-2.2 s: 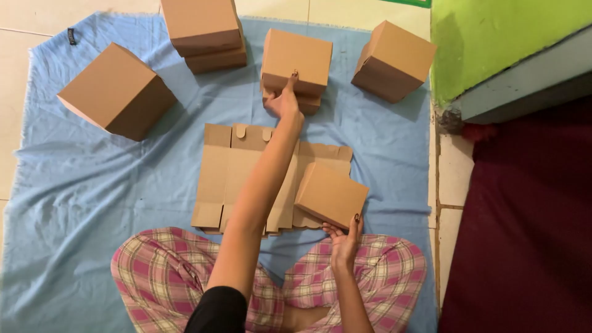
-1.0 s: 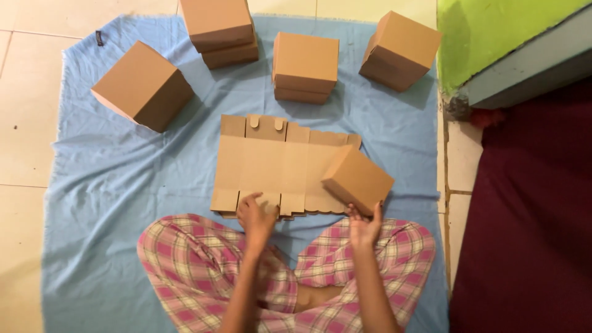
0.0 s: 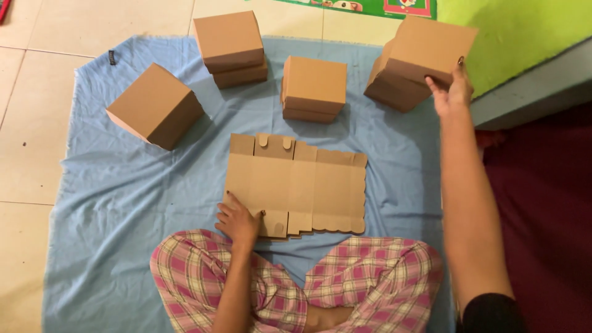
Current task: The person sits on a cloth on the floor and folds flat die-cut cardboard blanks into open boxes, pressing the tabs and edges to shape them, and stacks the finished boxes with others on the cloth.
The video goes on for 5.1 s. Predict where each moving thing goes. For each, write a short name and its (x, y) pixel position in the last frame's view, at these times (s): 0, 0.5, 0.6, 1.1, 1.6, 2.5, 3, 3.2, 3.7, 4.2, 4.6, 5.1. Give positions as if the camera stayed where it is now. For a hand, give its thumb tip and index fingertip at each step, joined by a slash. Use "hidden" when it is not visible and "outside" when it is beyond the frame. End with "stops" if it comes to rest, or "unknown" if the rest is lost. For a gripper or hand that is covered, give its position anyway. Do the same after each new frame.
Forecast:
folded brown cardboard box: (431, 52) (426, 54) (426, 55) (427, 51) (427, 50) (426, 56) (429, 66) stops
left hand: (262, 211)/(227, 194) (262, 211)/(229, 195) (262, 211)/(224, 195) (261, 214)/(228, 195) (262, 214)/(229, 195) (261, 213)/(231, 194) (258, 211)/(233, 191) (260, 209)/(237, 190) (255, 210)/(233, 193) (262, 211)/(237, 197) (262, 213)/(235, 198) (245, 211)/(220, 196)
right hand: (463, 59)/(454, 59) (456, 64)/(449, 67) (456, 64)/(449, 66) (460, 89)/(471, 97) (415, 79)/(420, 43) (420, 86)/(426, 49) (377, 171)/(393, 146) (352, 216)/(374, 208) (350, 224)/(362, 213) (347, 228)/(363, 214) (349, 226)/(368, 213) (356, 216)/(358, 213)

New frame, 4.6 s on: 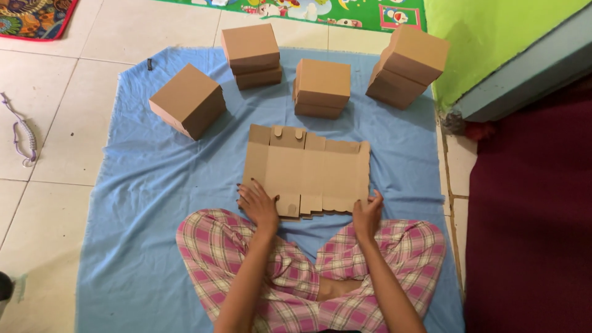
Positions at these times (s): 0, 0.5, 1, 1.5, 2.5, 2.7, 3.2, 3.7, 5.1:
left hand: (277, 196)/(253, 181) (263, 193)/(241, 177) (254, 187)/(253, 188) (240, 170)/(259, 169) (254, 192)/(253, 181) (255, 191)/(251, 172) (270, 183)/(268, 177) (265, 178)/(258, 180) (271, 202)/(271, 199)
right hand: (357, 203)/(373, 190) (362, 198)/(365, 198) (368, 190)/(366, 185) (368, 188)/(364, 182) (359, 197)/(361, 191) (367, 197)/(370, 191) (357, 190)/(363, 189) (357, 197)/(367, 189) (374, 193)/(381, 186)

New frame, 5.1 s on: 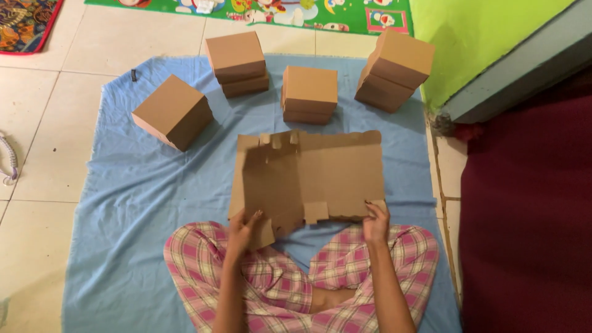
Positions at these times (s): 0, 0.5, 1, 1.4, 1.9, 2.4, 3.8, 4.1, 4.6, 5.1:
flat die-cut cardboard blank: (310, 179) (308, 174) (307, 173) (309, 176) (301, 173) (278, 170) (284, 168) (284, 168) (284, 174) (284, 176)
left hand: (260, 216)/(260, 212) (252, 205)/(250, 203) (251, 205)/(248, 200) (250, 206)/(245, 197) (285, 223)/(279, 218) (289, 224)/(283, 213) (314, 233)/(303, 236) (309, 232)/(308, 231) (308, 230)/(307, 226) (305, 227)/(302, 223)
right hand: (367, 202)/(374, 195) (370, 199)/(372, 195) (368, 200)/(372, 195) (373, 196)/(377, 194) (368, 154)/(370, 149) (334, 144)/(350, 123) (316, 215)/(320, 223) (316, 215)/(323, 223) (325, 208)/(333, 203) (319, 214)/(322, 219)

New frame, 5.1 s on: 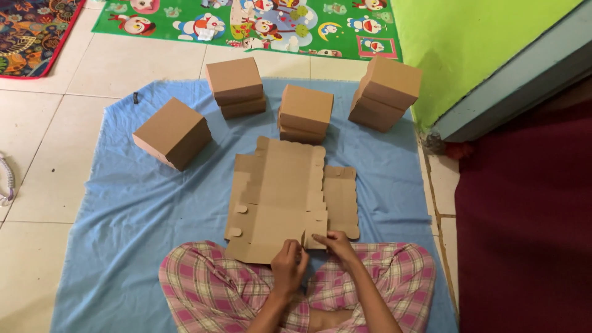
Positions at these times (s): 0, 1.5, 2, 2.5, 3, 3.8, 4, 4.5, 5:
right hand: (316, 238)/(320, 243) (318, 245)/(318, 244) (320, 247)/(317, 247) stops

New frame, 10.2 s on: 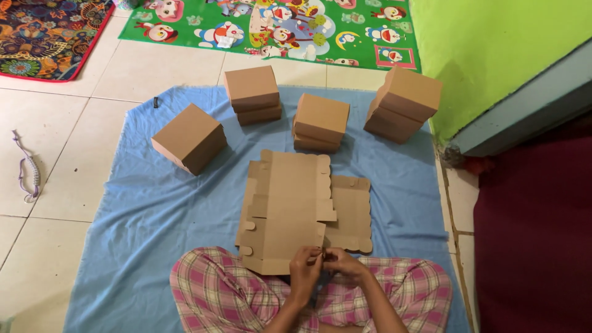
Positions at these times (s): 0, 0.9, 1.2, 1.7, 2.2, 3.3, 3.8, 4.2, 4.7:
flat die-cut cardboard blank: (291, 212) (297, 213) (308, 208) stops
left hand: (321, 258)/(321, 253) (256, 247)/(259, 241) (274, 248)/(272, 240) (280, 255)/(273, 241) (279, 255)/(278, 243) (296, 265)/(279, 248) (298, 267)/(295, 258) stops
right hand: (321, 267)/(316, 260) (340, 244)/(337, 251) (358, 243)/(362, 246) (359, 236)/(359, 239) (299, 282)/(296, 273) (322, 254)/(323, 257) (316, 259)/(315, 256) stops

